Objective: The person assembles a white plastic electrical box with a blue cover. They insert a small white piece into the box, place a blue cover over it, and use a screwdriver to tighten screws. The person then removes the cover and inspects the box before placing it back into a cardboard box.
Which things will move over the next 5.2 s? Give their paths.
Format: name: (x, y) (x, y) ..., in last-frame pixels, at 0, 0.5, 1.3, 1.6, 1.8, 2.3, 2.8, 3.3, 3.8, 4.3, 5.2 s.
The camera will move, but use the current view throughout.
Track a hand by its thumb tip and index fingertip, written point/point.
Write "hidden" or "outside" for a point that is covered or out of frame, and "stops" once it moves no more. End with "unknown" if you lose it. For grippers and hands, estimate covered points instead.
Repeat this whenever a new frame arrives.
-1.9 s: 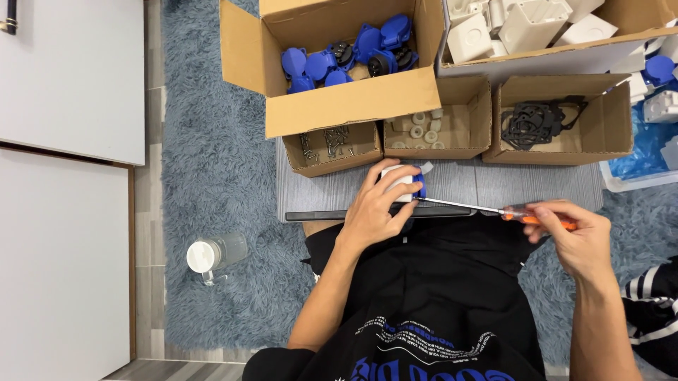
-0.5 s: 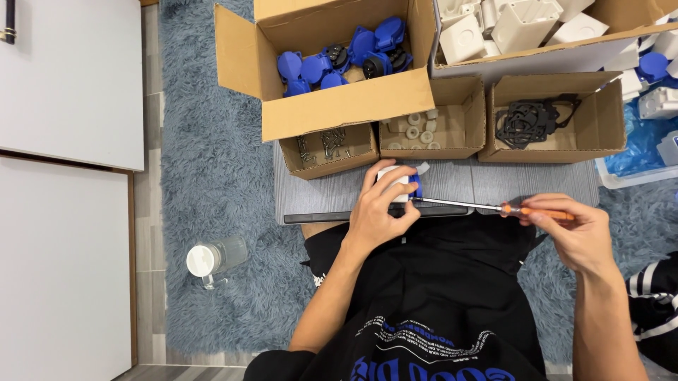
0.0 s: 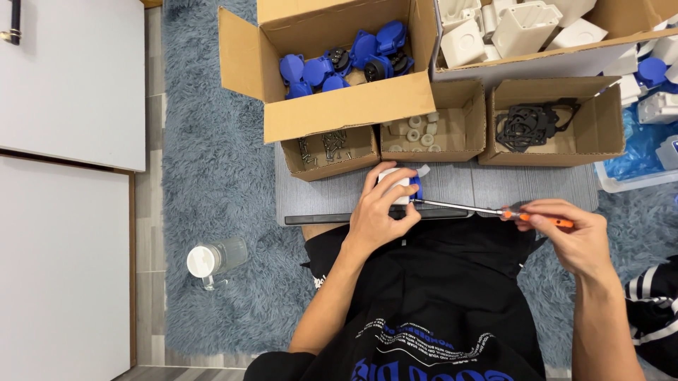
orange-handled screwdriver: (506, 215) (506, 215) (509, 211) (514, 213) (518, 213) (527, 201) (514, 193) (503, 189) stops
blue hinged socket cover: (416, 187) (416, 187) (416, 188) (416, 188) (417, 186) (416, 190) (416, 190) (417, 190) (411, 192) (424, 220) (393, 208)
left hand: (409, 200)/(415, 193) (410, 200)/(415, 192) (412, 200)/(415, 192) (416, 200)/(416, 190) (418, 200)/(421, 195) (366, 172)/(364, 170) (390, 192)/(382, 183) (428, 212)/(426, 178) (416, 213)/(425, 182) (432, 243)/(430, 218) (397, 227)/(390, 202)
right hand: (531, 219)/(529, 211) (535, 212)/(526, 208) (536, 218)/(533, 209) (543, 223)/(543, 212) (550, 224)/(548, 214) (555, 213)/(556, 203) (535, 209)/(541, 193) (517, 201)/(523, 187) (515, 199)/(525, 187) (454, 208)/(447, 190) (611, 123)/(621, 104)

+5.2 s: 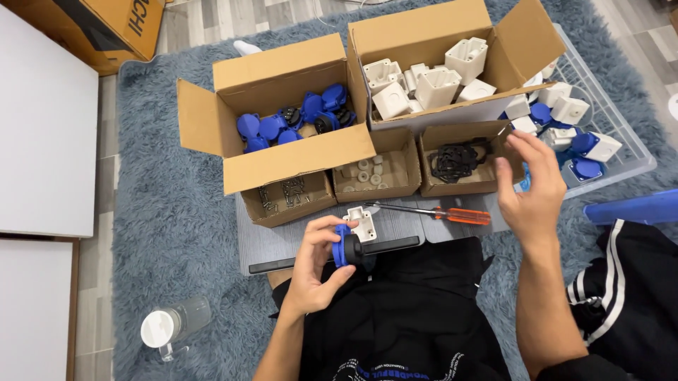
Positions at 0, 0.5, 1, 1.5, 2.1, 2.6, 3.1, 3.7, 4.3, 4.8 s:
orange-handled screwdriver: (439, 213) (466, 216) (454, 221) (415, 253) (435, 251) (416, 271) (415, 263) (418, 258) (415, 261) (406, 261)
left hand: (350, 264)/(341, 241) (318, 252)/(336, 228) (319, 240)/(338, 229) (329, 231)/(351, 232) (338, 232)/(358, 238) (340, 240)/(356, 245) (322, 234)/(342, 238) (328, 229)/(348, 236) (314, 232)/(335, 235) (315, 230)/(335, 234)
right hand: (505, 159)/(507, 145) (414, 218)/(411, 211) (452, 221)/(437, 216) (414, 257)/(392, 248) (414, 249)/(389, 249) (400, 270)/(378, 261) (399, 266)/(379, 254) (400, 252)/(378, 251) (391, 263)/(373, 251) (382, 261)/(374, 255)

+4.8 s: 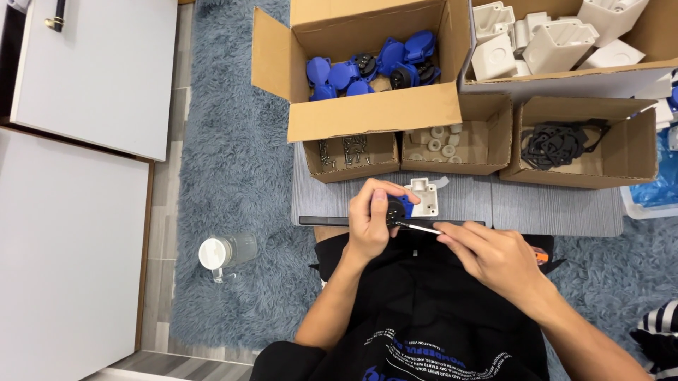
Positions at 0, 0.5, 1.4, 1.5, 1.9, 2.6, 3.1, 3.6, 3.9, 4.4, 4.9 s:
orange-handled screwdriver: (472, 240) (507, 246) (494, 252) (496, 252) (494, 248) (503, 246) (523, 213) stops
blue hinged socket cover: (397, 211) (435, 213) (431, 226) (433, 229) (426, 224) (380, 226) (388, 227) (382, 222) (394, 222) stops
left hand: (380, 188)/(400, 197) (428, 187)/(444, 204) (432, 214)/(443, 213) (432, 218)/(445, 216) (414, 208)/(433, 210) (367, 216)/(382, 207) (406, 240)/(401, 208) (378, 223)/(400, 217) (389, 228)/(403, 207) (394, 230)/(402, 201) (393, 229)/(404, 201)
right hand: (444, 235)/(437, 227) (471, 239)/(468, 227) (464, 252)/(464, 241) (464, 253)/(462, 242) (455, 247)/(458, 236) (470, 240)/(472, 237) (487, 207)/(492, 206) stops

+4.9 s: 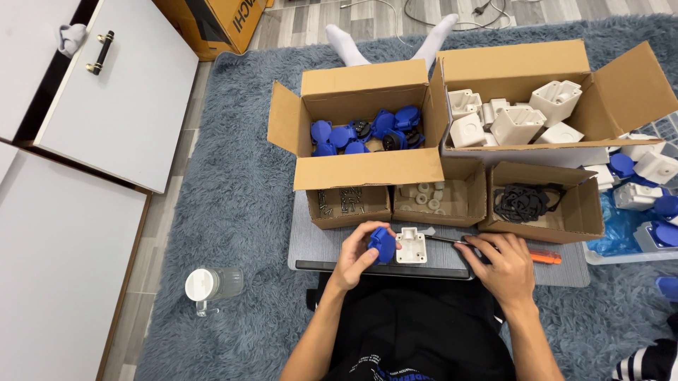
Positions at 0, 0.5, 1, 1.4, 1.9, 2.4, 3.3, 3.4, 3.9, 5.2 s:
blue hinged socket cover: (380, 246) (379, 243) (399, 259) (411, 274) (415, 281) (410, 276) (415, 271) (417, 270) (425, 266) (423, 264)
left hand: (379, 251)/(390, 226) (370, 244)/(390, 223) (387, 256)/(408, 235) (396, 258)/(412, 237) (393, 259)/(425, 257) (400, 270)/(422, 244) (431, 294)/(418, 242) (423, 291)/(417, 241) (422, 281)/(416, 248) (419, 280)/(415, 254)
right hand: (463, 243)/(468, 241) (468, 242)/(468, 241) (413, 286)/(428, 254) (401, 289)/(410, 256) (446, 264)/(427, 260) (399, 289)/(413, 256) (432, 275)/(429, 257) (435, 273)/(431, 259) (436, 274)/(434, 246) (434, 272)/(428, 246)

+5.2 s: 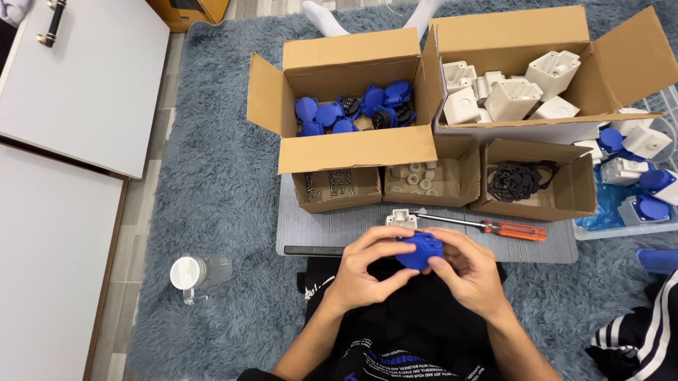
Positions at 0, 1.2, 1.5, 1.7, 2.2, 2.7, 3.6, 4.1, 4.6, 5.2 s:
white plastic electrical box: (402, 221) (402, 221) (402, 221) (402, 221) (402, 221) (402, 221) (407, 237) (412, 250) (410, 242) (412, 242)
blue hinged socket cover: (420, 251) (418, 250) (418, 252) (417, 251) (387, 244) (323, 149) (313, 116) stops
left hand: (417, 270)/(413, 244) (416, 271)/(412, 243) (421, 279)/(416, 230) (414, 264)/(417, 232) (413, 269)/(398, 229) (327, 163)/(347, 141) (425, 262)/(396, 214) (413, 277)/(402, 223) (396, 243)/(408, 214) (417, 278)/(408, 212)
right hand: (431, 260)/(425, 233) (428, 267)/(427, 225) (424, 267)/(424, 241) (424, 267)/(424, 255) (429, 255)/(437, 236) (431, 241)/(430, 235) (433, 239)/(430, 231) (426, 266)/(428, 226) (410, 260)/(423, 225) (412, 257)/(423, 219)

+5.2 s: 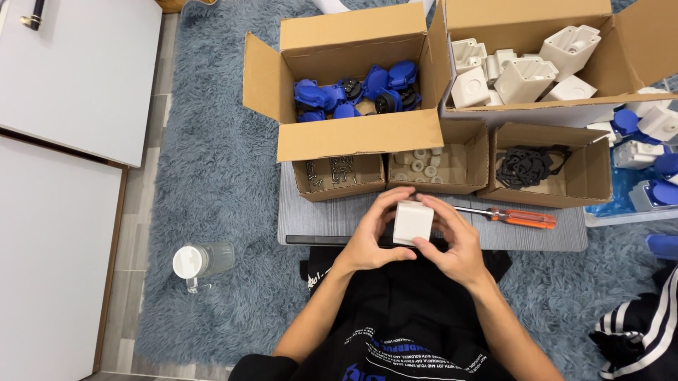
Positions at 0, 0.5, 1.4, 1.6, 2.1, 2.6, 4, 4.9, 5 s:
left hand: (419, 259)/(409, 192) (404, 232)/(405, 190) (404, 232)/(398, 188) (411, 236)/(400, 189) (417, 246)/(402, 194) (419, 249)/(409, 205) (419, 244)/(415, 207) stops
right hand: (414, 239)/(425, 200) (410, 238)/(424, 209) (406, 237)/(430, 206) (407, 239)/(428, 206) (409, 235)/(427, 209) (422, 238)/(429, 208) (418, 242)/(429, 200) (424, 217)/(422, 203) (424, 220)/(422, 200)

